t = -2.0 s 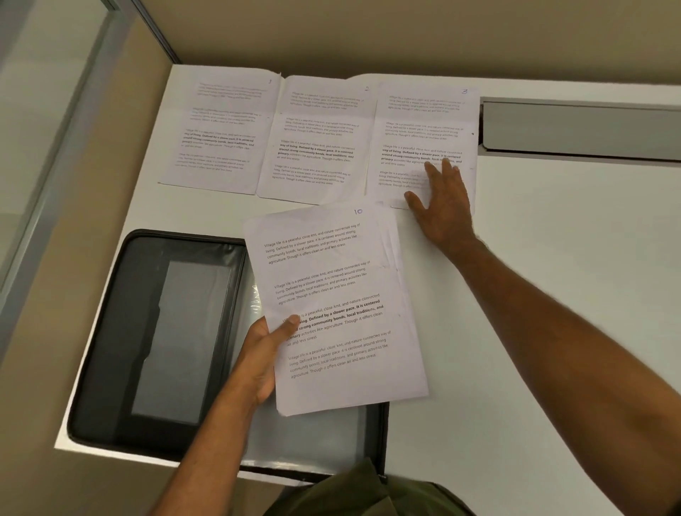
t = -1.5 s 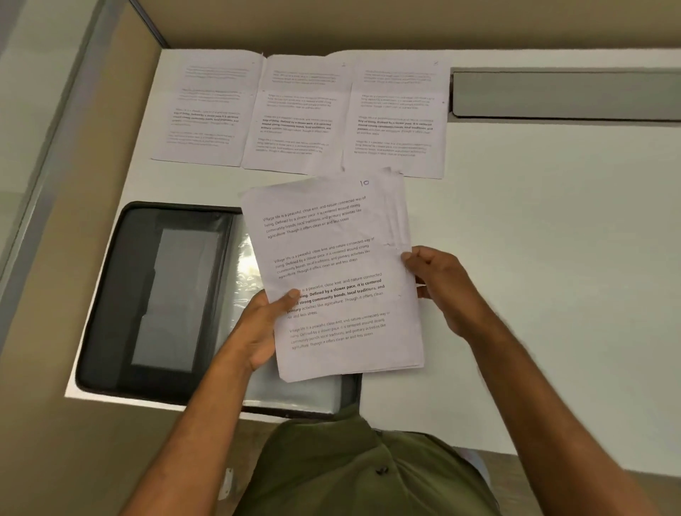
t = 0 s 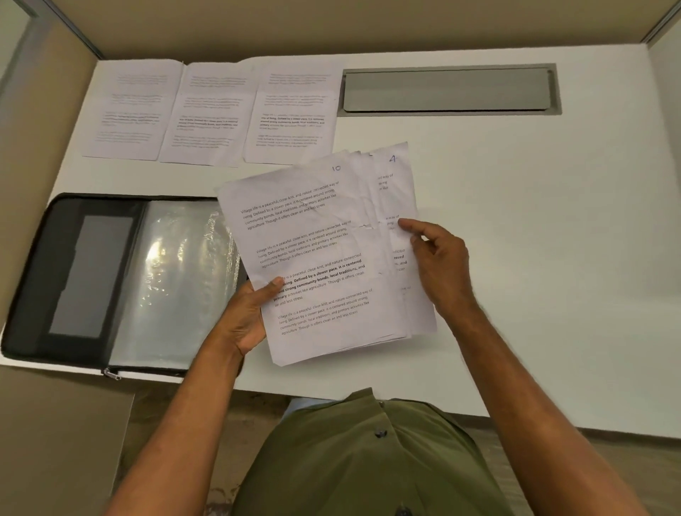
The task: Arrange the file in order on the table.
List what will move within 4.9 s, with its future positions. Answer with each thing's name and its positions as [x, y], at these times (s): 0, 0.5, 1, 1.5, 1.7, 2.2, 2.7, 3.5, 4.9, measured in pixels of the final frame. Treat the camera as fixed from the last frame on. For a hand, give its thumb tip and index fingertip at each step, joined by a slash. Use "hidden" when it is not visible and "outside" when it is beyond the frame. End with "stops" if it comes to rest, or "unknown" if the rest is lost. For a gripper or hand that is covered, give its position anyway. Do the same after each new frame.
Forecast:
stack of printed sheets, numbered 10 on top: [314, 259] [301, 235] [302, 215] [304, 213] [304, 213] [316, 229] [388, 268] [449, 313] [463, 314]
printed sheet numbered 4: [399, 234] [402, 148] [377, 122] [380, 116] [380, 114] stops
printed sheet numbered 6: hidden hidden hidden hidden hidden hidden [473, 243] [556, 281] hidden
left hand: [284, 284]/[288, 263] [272, 249]/[276, 237] [271, 224]/[278, 215] [273, 222]/[279, 211] [274, 223]/[280, 212] [283, 243]/[287, 229] [351, 294]/[354, 273] [401, 340]/[404, 316] [418, 344]/[415, 317]
right hand: [419, 239]/[403, 221] [429, 156]/[428, 130] [359, 172]/[375, 152] [370, 163]/[384, 139] [371, 164]/[384, 139] [393, 185]/[381, 186] [463, 270]/[480, 284] [555, 303]/[560, 306] [577, 304]/[591, 317]

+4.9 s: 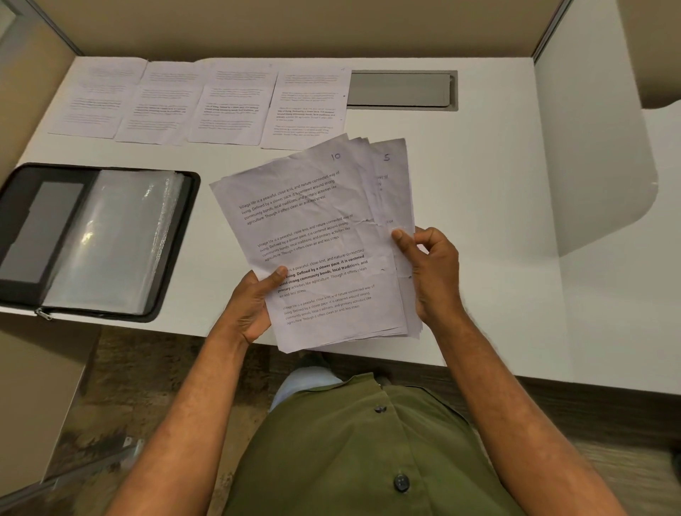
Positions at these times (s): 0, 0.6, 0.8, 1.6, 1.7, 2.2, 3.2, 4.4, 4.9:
stack of printed sheets, numbered 10 on top: [317, 245] [314, 216] [303, 203] [278, 201] [282, 199] [289, 199] [289, 198] [350, 229] [357, 228]
printed sheet numbered 5: [392, 223] [392, 191] [392, 173] [401, 157] [403, 158] [394, 129] [388, 107] stops
printed sheet numbered 6: hidden hidden hidden [336, 198] [340, 198] [351, 201] [353, 197] [450, 218] [493, 175]
left hand: [287, 274]/[292, 256] [285, 232]/[289, 219] [277, 215]/[278, 205] [255, 210]/[258, 202] [258, 208]/[261, 200] [264, 204]/[268, 197] [265, 203]/[270, 199] [329, 249]/[327, 234] [335, 254]/[328, 238]
right hand: [396, 232]/[408, 244] [414, 171]/[419, 176] [424, 146]/[428, 152] [395, 158]/[414, 143] [381, 175]/[401, 157] [372, 145]/[391, 130] [382, 129]/[391, 117] [489, 217]/[484, 237] [534, 193]/[527, 193]

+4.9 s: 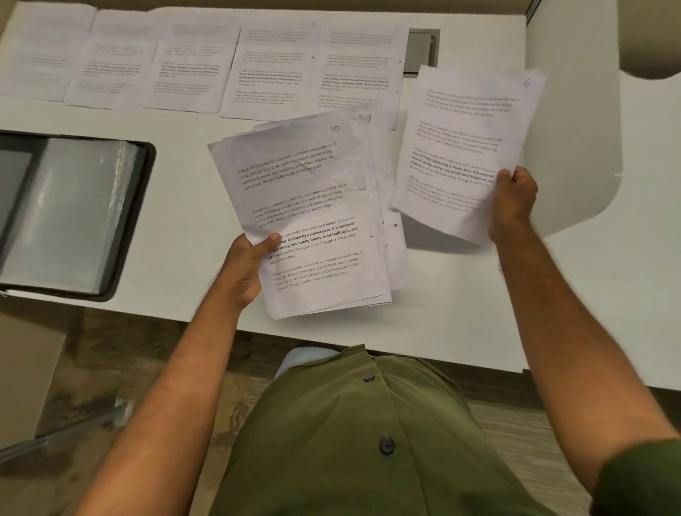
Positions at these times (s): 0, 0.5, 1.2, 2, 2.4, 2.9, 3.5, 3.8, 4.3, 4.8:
stack of printed sheets, numbered 10 on top: [309, 213] [313, 203] [328, 189] [326, 176] [321, 192] [248, 219] [114, 221] [83, 220] [76, 218] [63, 211]
printed sheet numbered 6: [466, 154] [456, 151] [454, 120] [451, 78] stops
printed sheet numbered 7: [387, 202] [392, 192] [396, 183] [394, 168] [396, 176] [347, 201] [239, 225] [214, 231] [183, 231] [170, 221]
left hand: [282, 240]/[279, 222] [285, 217]/[285, 203] [302, 196]/[303, 186] [296, 185]/[300, 177] [289, 207]/[293, 195] [207, 235]/[214, 225] [72, 234]/[86, 226] [51, 234]/[64, 225] [44, 235]/[53, 224] [30, 224]/[40, 212]
right hand: [501, 178]/[493, 178] [492, 156]/[511, 131] [429, 143]/[452, 123] [434, 114]/[448, 101] [405, 176]/[398, 176] [382, 206]/[371, 211] [266, 229]/[260, 232] [236, 236]/[240, 238] [198, 242]/[213, 234] [145, 216]/[165, 187]

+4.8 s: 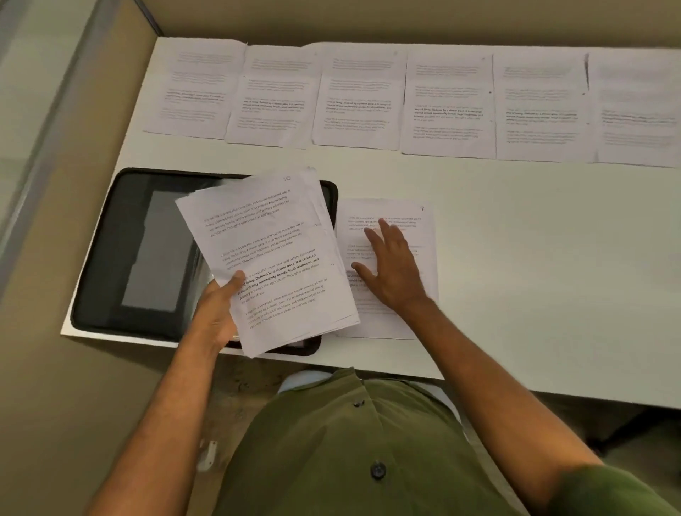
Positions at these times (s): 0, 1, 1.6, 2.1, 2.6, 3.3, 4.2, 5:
stack of printed sheets, numbered 10 on top: [271, 261] [249, 248] [258, 243] [257, 247] [263, 248] [279, 252] [318, 256] [331, 257]
printed sheet numbered 7: [385, 268] [382, 282] [382, 286] [379, 285] [379, 287] [342, 277] stops
printed sheet numbered 8: hidden hidden hidden hidden hidden hidden [396, 271] [462, 286]
left hand: [246, 277]/[246, 262] [221, 261]/[226, 248] [231, 257]/[236, 245] [230, 261]/[235, 249] [234, 261]/[238, 250] [250, 265]/[255, 253] [285, 262]/[294, 253] [307, 270]/[307, 256]
right hand: [357, 263]/[372, 231] [335, 271]/[346, 241] [325, 310]/[338, 268] [321, 305]/[336, 265] [340, 274]/[352, 245] [353, 246]/[342, 247] [383, 264]/[387, 266] [515, 285]/[520, 279]

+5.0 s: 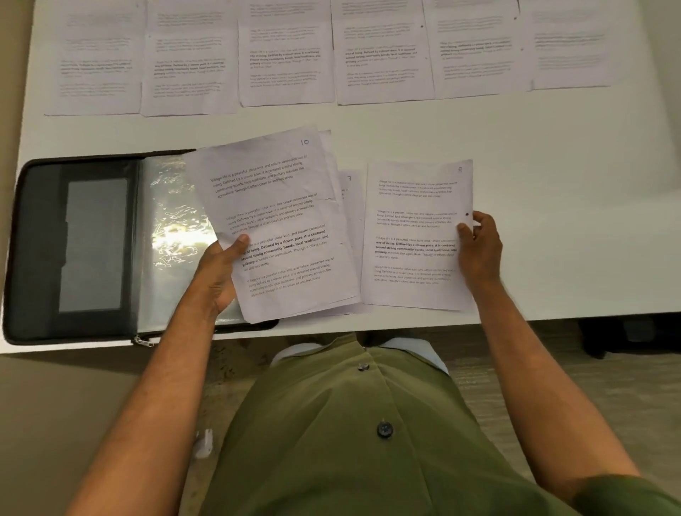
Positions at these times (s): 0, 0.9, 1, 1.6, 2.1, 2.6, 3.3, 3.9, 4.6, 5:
stack of printed sheets, numbered 10 on top: [277, 223] [315, 247] [315, 244] [364, 218] [407, 205] [423, 217] [409, 234] [448, 231] [600, 219] [616, 228]
printed sheet numbered 8: [417, 234] [431, 236] [431, 235] [478, 224] stops
printed sheet numbered 9: hidden hidden hidden hidden [480, 199] [545, 228] [548, 227] [564, 226] stops
left hand: [251, 241]/[251, 227] [287, 268]/[282, 254] [288, 265]/[282, 249] [330, 231]/[331, 220] [360, 211]/[369, 207] [388, 224]/[382, 215] [370, 245]/[363, 233] [411, 234]/[407, 226] [529, 222]/[523, 208] [513, 252]/[503, 217]
right hand: [464, 223]/[470, 218] [472, 221]/[476, 211] [472, 221]/[477, 211] [427, 216]/[421, 226] [478, 211]/[483, 223] [581, 224]/[583, 219] [526, 255]/[551, 218] [552, 236]/[565, 214] [657, 235]/[663, 222] [665, 243]/outside

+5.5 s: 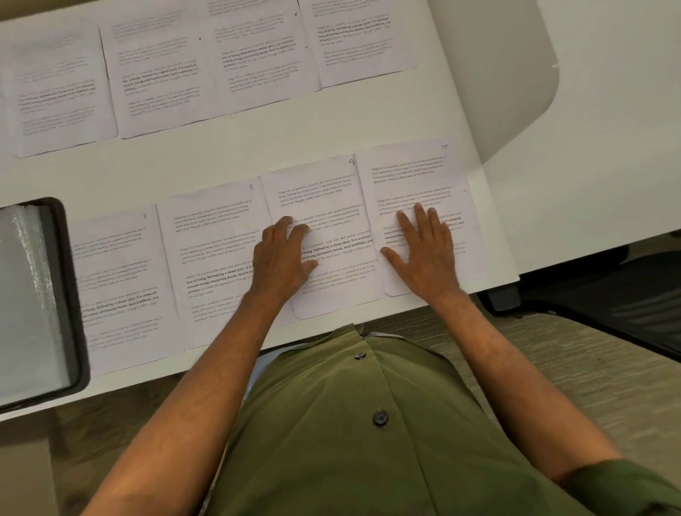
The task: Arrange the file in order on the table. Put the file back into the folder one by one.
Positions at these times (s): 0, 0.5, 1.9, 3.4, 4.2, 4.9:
stack of printed sheets, numbered 10 on top: [420, 215] [433, 208] [433, 216] hidden hidden hidden
left hand: [315, 264]/[302, 228] [315, 263]/[301, 227] [285, 252]/[267, 220] outside outside outside
right hand: [388, 250]/[407, 214] [403, 244]/[421, 207] [380, 227]/[401, 195] outside outside outside

